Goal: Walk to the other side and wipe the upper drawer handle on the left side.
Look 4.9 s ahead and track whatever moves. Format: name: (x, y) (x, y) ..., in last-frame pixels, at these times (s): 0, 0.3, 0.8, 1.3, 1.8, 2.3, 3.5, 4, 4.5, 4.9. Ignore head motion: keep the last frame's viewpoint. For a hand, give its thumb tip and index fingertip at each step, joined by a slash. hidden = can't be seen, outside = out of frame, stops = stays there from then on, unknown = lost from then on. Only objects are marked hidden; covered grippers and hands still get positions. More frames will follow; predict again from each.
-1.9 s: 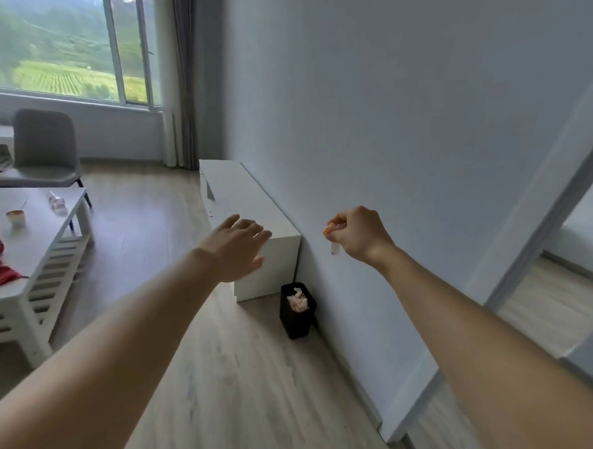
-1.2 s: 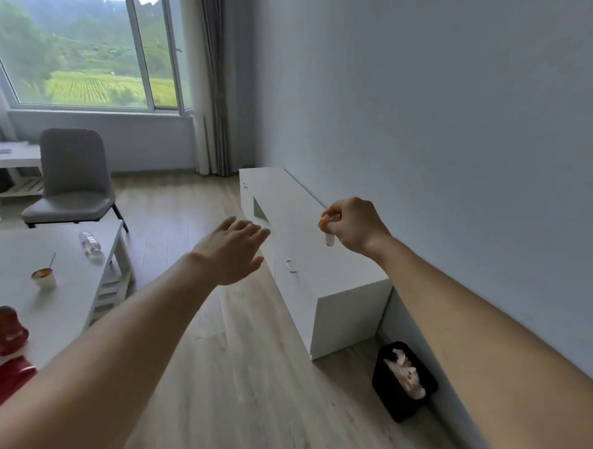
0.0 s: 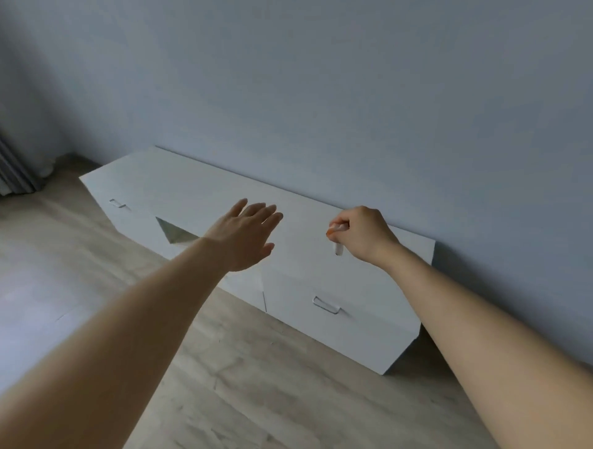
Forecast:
crumpled white tissue with orange stains: (337, 235) (341, 236) (344, 288) (332, 316) (343, 315) (340, 314) stops
left hand: (277, 239)/(283, 204) (288, 238)/(297, 213) (304, 276)/(316, 261) (304, 295)/(313, 284) (314, 294)/(314, 284) (316, 292)/(314, 283) (314, 293)/(313, 285) (309, 291)/(310, 285) stops
right hand: (338, 232)/(332, 237) (340, 232)/(336, 235) (345, 287)/(342, 290) (332, 314)/(329, 314) (345, 313)/(344, 312) (342, 312)/(341, 308) (340, 317)/(342, 315) stops

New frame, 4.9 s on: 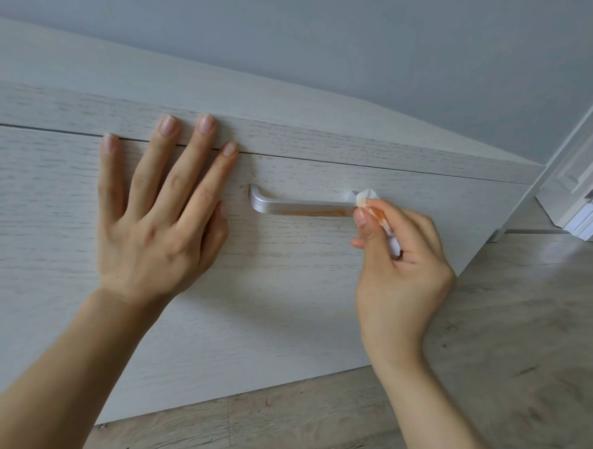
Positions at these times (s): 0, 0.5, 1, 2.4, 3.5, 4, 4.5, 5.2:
crumpled white tissue with orange stains: (376, 215) (373, 210) (345, 215) (350, 213) (333, 221) (324, 221) (325, 223) (314, 219)
right hand: (372, 207)/(374, 193) (370, 204)/(370, 187) (340, 218)/(351, 193) (340, 216)/(351, 193) (328, 221)/(331, 202) (312, 211)/(311, 206) (317, 205)/(318, 201) (312, 206)/(310, 198)

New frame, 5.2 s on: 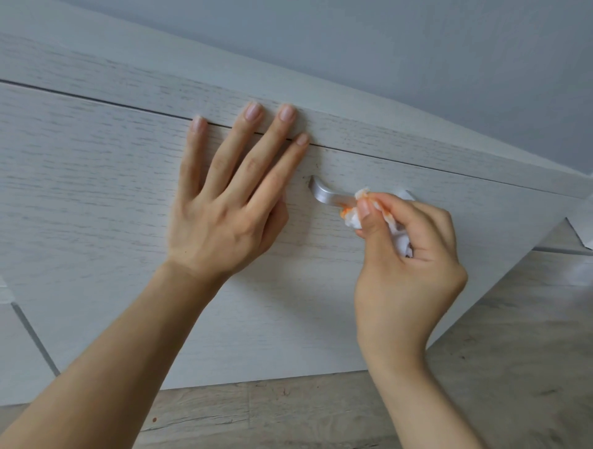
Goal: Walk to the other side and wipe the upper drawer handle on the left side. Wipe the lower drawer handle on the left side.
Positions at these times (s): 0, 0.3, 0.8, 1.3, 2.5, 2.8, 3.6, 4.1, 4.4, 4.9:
crumpled white tissue with orange stains: (374, 214) (373, 214) (378, 213) (356, 212) (352, 198) (399, 207) (228, 201) outside outside outside
left hand: (269, 177)/(292, 123) (272, 177)/(295, 122) (270, 177)/(293, 122) (271, 176)/(294, 121) (252, 175)/(277, 121) (252, 172)/(277, 121) (45, 233)/(68, 169) outside outside outside
right hand: (373, 201)/(373, 193) (371, 199)/(369, 194) (370, 201)/(380, 190) (351, 199)/(352, 196) (332, 190)/(353, 166) (383, 199)/(399, 183) (216, 194)/(220, 178) outside outside outside

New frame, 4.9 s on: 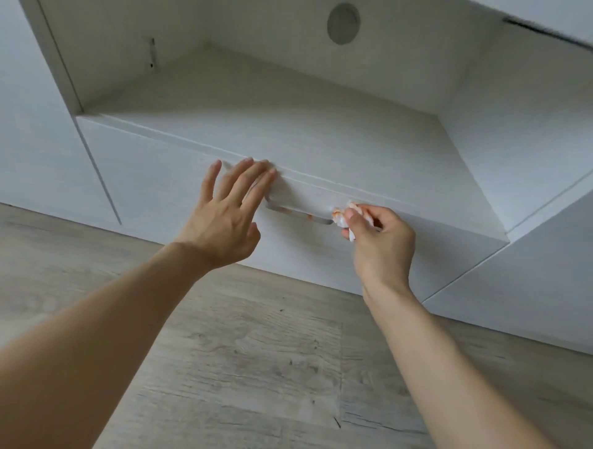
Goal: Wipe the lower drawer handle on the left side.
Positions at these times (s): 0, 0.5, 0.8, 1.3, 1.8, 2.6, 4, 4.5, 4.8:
crumpled white tissue with orange stains: (351, 218) (337, 214) (337, 218) (332, 228) (340, 226) (312, 220) (306, 222) (298, 219) (302, 221)
left hand: (249, 225)/(266, 170) (245, 225)/(264, 167) (254, 220)/(266, 165) (264, 219)/(267, 165) (258, 213)/(254, 160) (263, 213)/(253, 157) (258, 215)/(253, 161) (258, 214)/(253, 160) (251, 211)/(248, 159)
right hand: (351, 211)/(347, 211) (341, 210)/(341, 202) (327, 214)/(336, 204) (331, 224)/(337, 216) (335, 218)/(344, 207) (306, 218)/(318, 207) (303, 219)/(308, 209) (294, 216)/(300, 204) (296, 217)/(303, 206)

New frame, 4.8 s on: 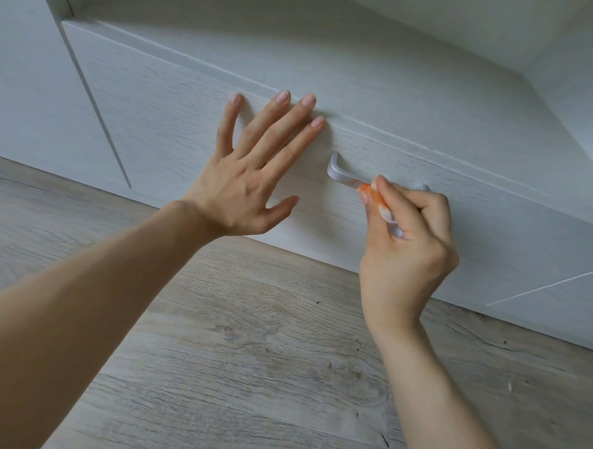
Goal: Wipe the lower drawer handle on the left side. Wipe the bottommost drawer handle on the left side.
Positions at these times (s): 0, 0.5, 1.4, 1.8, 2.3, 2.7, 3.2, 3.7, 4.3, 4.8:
crumpled white tissue with orange stains: (380, 202) (370, 196) (367, 190) (355, 188) (334, 198) (384, 209) (434, 162) (306, 68) outside hidden
left hand: (303, 183)/(309, 107) (301, 177)/(299, 97) (299, 183)/(296, 101) (300, 187)/(295, 101) (302, 184)/(296, 100) (297, 188)/(295, 101) (270, 189)/(273, 101) outside unknown
right hand: (372, 195)/(384, 180) (361, 189)/(373, 175) (354, 182)/(363, 170) (341, 180)/(348, 171) (325, 183)/(361, 192) (377, 192)/(421, 212) (423, 141)/(420, 132) (289, 40)/(294, 11) unknown

